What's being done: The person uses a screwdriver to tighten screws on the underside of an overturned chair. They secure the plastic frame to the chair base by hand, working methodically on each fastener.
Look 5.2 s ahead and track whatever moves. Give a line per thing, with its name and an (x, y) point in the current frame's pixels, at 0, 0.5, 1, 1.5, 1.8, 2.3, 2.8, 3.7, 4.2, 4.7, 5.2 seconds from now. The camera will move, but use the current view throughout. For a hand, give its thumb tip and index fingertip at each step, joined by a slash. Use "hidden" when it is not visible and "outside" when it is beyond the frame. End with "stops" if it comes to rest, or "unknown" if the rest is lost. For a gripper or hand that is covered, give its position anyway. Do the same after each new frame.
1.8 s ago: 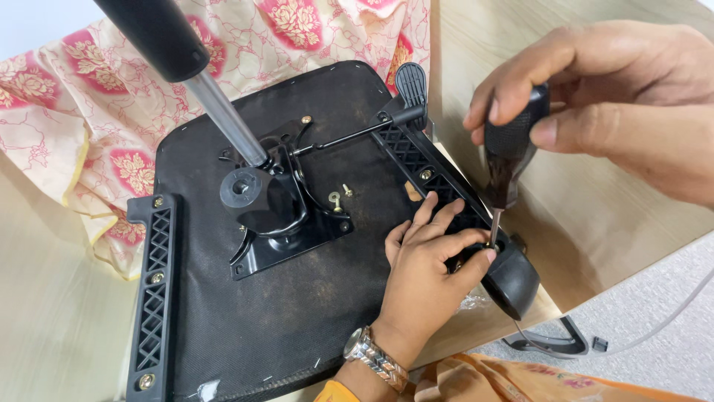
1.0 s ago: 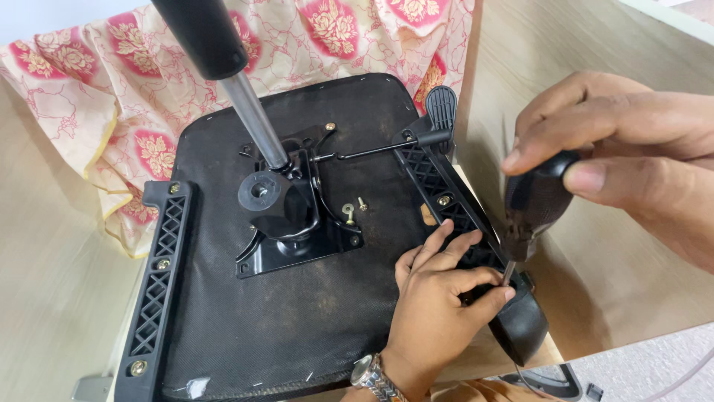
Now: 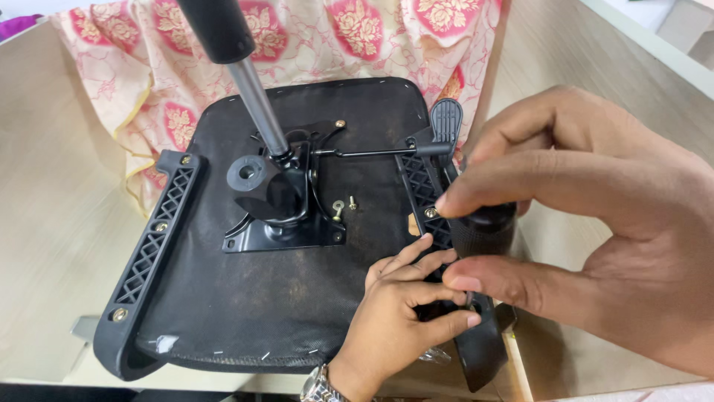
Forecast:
black-handled screwdriver: (482, 234) (499, 259) (481, 254) (507, 244) (525, 277) (537, 258) (534, 270) (536, 248) (505, 259) (512, 252) (529, 261)
left hand: (473, 327)/(463, 304) (478, 340)/(468, 319) (476, 334)/(460, 314) (481, 326)/(484, 301) (484, 323)/(480, 299) (479, 307)/(470, 290) (481, 310)/(469, 291) (479, 312)/(469, 295) (480, 312)/(471, 294) (480, 313)/(471, 297) (483, 321)/(479, 299)
right hand: (474, 270)/(460, 203) (507, 276)/(462, 255) (485, 283)/(457, 262) (509, 259)/(482, 185) (517, 313)/(483, 254) (595, 260)/(527, 227) (511, 293)/(488, 259) (558, 264)/(508, 233) (527, 276)/(479, 241) (508, 263)/(481, 233) (504, 283)/(493, 261)

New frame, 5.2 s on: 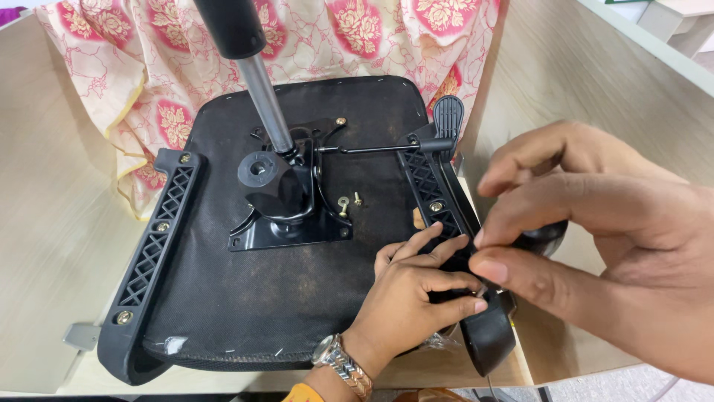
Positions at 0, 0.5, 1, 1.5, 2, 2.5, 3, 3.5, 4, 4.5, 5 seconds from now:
black-handled screwdriver: (524, 242) (523, 220) (514, 229) (509, 228) (512, 233) (515, 232) (516, 221) (532, 212) (511, 211) (513, 215) (494, 211)
right hand: (500, 262)/(492, 240) (505, 245)/(498, 210) (535, 236)/(505, 197) (540, 238)/(504, 200) (508, 248)/(491, 212) (504, 242)/(489, 207) (500, 235)/(497, 200) (557, 214)/(513, 181) (519, 224)/(496, 162) (499, 250)/(486, 179) (508, 228)/(484, 164)

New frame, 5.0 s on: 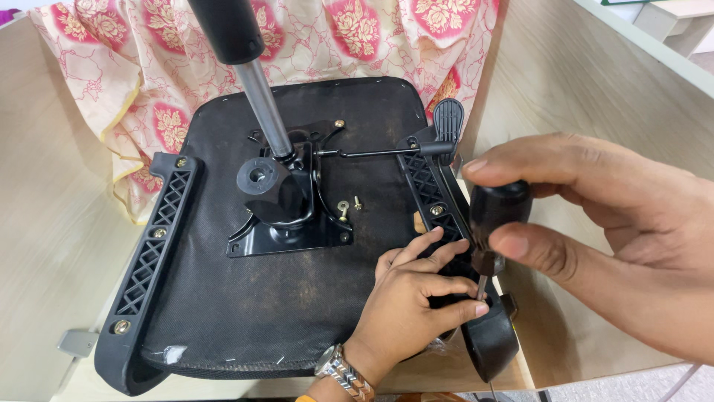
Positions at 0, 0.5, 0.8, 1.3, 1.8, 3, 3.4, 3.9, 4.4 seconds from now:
black-handled screwdriver: (494, 221) (501, 228) (521, 224) (517, 223) (510, 223) (526, 224) (540, 220) (527, 228) (520, 231)
right hand: (508, 238)/(484, 173) (531, 234)/(494, 184) (501, 243)/(502, 194) (508, 245)/(500, 192) (504, 251)/(493, 176) (526, 248)/(515, 189) (558, 225)/(532, 166) (513, 249)/(498, 197) (514, 272)/(506, 203)

